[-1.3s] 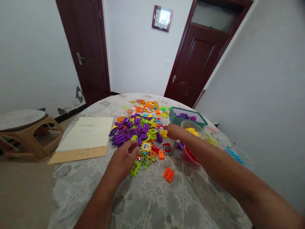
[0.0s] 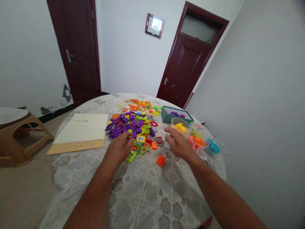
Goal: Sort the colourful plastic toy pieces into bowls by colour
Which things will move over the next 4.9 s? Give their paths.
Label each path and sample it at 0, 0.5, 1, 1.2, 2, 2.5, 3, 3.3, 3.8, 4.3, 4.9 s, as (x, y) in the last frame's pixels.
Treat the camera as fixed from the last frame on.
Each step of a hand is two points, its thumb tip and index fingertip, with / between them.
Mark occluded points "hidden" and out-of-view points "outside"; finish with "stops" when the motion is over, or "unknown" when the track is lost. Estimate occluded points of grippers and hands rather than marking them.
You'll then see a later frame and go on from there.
orange ridged piece: (161, 161) (161, 161) (161, 161) (161, 161) (161, 161) (161, 161) (156, 162) (155, 160) (155, 152) (153, 149) (160, 154)
purple ridged piece: (170, 138) (170, 138) (170, 138) (170, 138) (170, 138) (170, 138) (163, 159) (161, 156) (168, 152) (177, 112) hidden
left hand: (132, 139)/(132, 136) (133, 141)/(135, 138) (134, 142)/(136, 139) (134, 142)/(136, 139) (150, 170)/(153, 147) (163, 184)/(161, 152) (154, 166)/(157, 152) (155, 161)/(157, 157) (154, 155)/(156, 150) (155, 152)/(155, 145) (161, 156)/(161, 150)

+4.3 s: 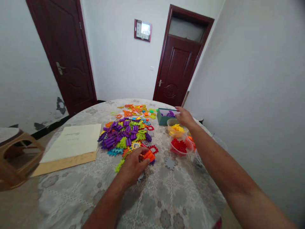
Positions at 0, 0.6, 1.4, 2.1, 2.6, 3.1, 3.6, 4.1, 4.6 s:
orange ridged piece: (149, 156) (158, 161) hidden hidden hidden hidden hidden hidden hidden
purple gear piece: (152, 162) (152, 162) (152, 162) (155, 151) stops
grey toothed piece: hidden hidden hidden (151, 161) (151, 161) (152, 162) (151, 161) (154, 155) (165, 142)
left hand: (150, 160)/(150, 152) (157, 164)/(157, 157) (132, 151)/(132, 148) (138, 164)/(142, 156) (139, 164)/(141, 159) (135, 156)/(138, 154) (135, 155)/(137, 148) (136, 156)/(138, 152) (135, 156)/(137, 151)
right hand: (177, 116)/(174, 110) (159, 158)/(156, 158) (190, 135)/(188, 132) (159, 152)/(158, 157) (160, 150)/(157, 145) (152, 166)/(149, 161) (154, 163)/(153, 162) (155, 156)/(152, 154) (165, 146)/(167, 134)

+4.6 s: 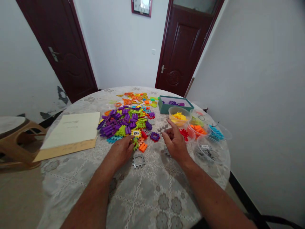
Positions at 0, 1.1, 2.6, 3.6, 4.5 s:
grey open frame piece: (139, 162) (139, 162) (139, 162) (155, 160) hidden
grey solid square piece: (169, 153) (169, 153) (142, 162) (157, 162) hidden
grey toothed piece: (164, 130) (206, 151) hidden hidden hidden
right hand: (164, 134)/(166, 122) (213, 143)/(212, 139) (141, 166)/(139, 156) (156, 166)/(156, 160) (222, 147)/(219, 144)

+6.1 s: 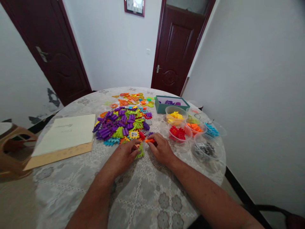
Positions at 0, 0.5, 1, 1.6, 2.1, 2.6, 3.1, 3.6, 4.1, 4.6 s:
orange ridged piece: (150, 141) (187, 122) hidden hidden hidden hidden hidden hidden hidden hidden
purple gear piece: (151, 134) (151, 134) (151, 134) (152, 136) (152, 139) (151, 139) (148, 144) (142, 147) (143, 152) (142, 146)
red square frame piece: (152, 137) (152, 137) (152, 137) (151, 141) (149, 143) (149, 142) (147, 146) (148, 145) (150, 143) (151, 142)
lime green toothed piece: (141, 153) (141, 151) (141, 151) (141, 151) (140, 149) (139, 143) (139, 144) (143, 144) (147, 143) (191, 114)
left hand: (139, 150)/(142, 143) (139, 152)/(142, 145) (139, 150)/(143, 142) (135, 152)/(141, 144) (136, 153)/(142, 145) (138, 145)/(139, 145) (139, 145)/(139, 138) (139, 143)/(143, 143) (148, 151)/(148, 153) (143, 145)/(144, 143)
right hand: (150, 143)/(147, 141) (187, 124)/(183, 121) (197, 121)/(192, 119) (151, 140)/(153, 132) (152, 144)/(151, 137) (150, 146)/(148, 135) (148, 152)/(143, 138) (142, 156)/(140, 140) (147, 144)/(145, 147) (193, 115)/(191, 114)

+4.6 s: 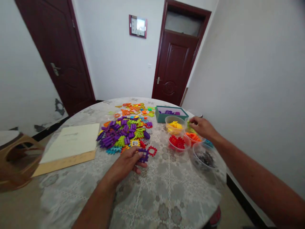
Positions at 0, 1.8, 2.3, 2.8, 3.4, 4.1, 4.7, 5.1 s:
purple gear piece: (142, 155) (168, 110) hidden hidden hidden hidden hidden hidden
red square frame piece: (152, 151) (152, 151) (150, 151) (170, 140) hidden hidden hidden hidden
orange open frame piece: hidden hidden (135, 154) (135, 154) (136, 155) (153, 160) (151, 154) (145, 158)
lime green window piece: hidden hidden (121, 166) (121, 166) (125, 162) (139, 163) hidden hidden
left hand: (143, 153)/(144, 152) (140, 151)/(141, 150) (121, 145)/(123, 145) (116, 157)/(117, 154) (125, 168)/(126, 153) (138, 171)/(144, 157) (128, 161)/(131, 152) (140, 159)/(142, 150)
right hand: (190, 125)/(188, 124) (165, 106)/(167, 106) (150, 152)/(151, 150) (168, 144)/(168, 138) (143, 161)/(140, 155) (157, 165)/(158, 162) (155, 153)/(158, 158) (149, 155)/(149, 160)

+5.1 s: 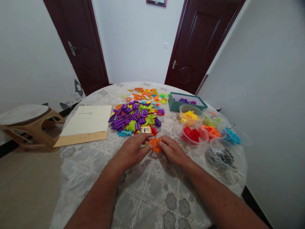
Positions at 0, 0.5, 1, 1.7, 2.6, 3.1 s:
orange open frame piece: (155, 145) (144, 138) (147, 139) (153, 145) (211, 126) hidden
orange solid square piece: (154, 147) (151, 144) (159, 139) (156, 145) (211, 129) hidden
left hand: (150, 145)/(153, 136) (144, 137)/(143, 137) (148, 138)/(148, 138) (155, 143)/(153, 146) (142, 134)/(140, 134) (128, 136)/(128, 133)
right hand: (160, 143)/(160, 148) (152, 152)/(151, 144) (164, 134)/(162, 140) (155, 145)/(154, 143) (217, 119)/(212, 117) (188, 129)/(183, 129)

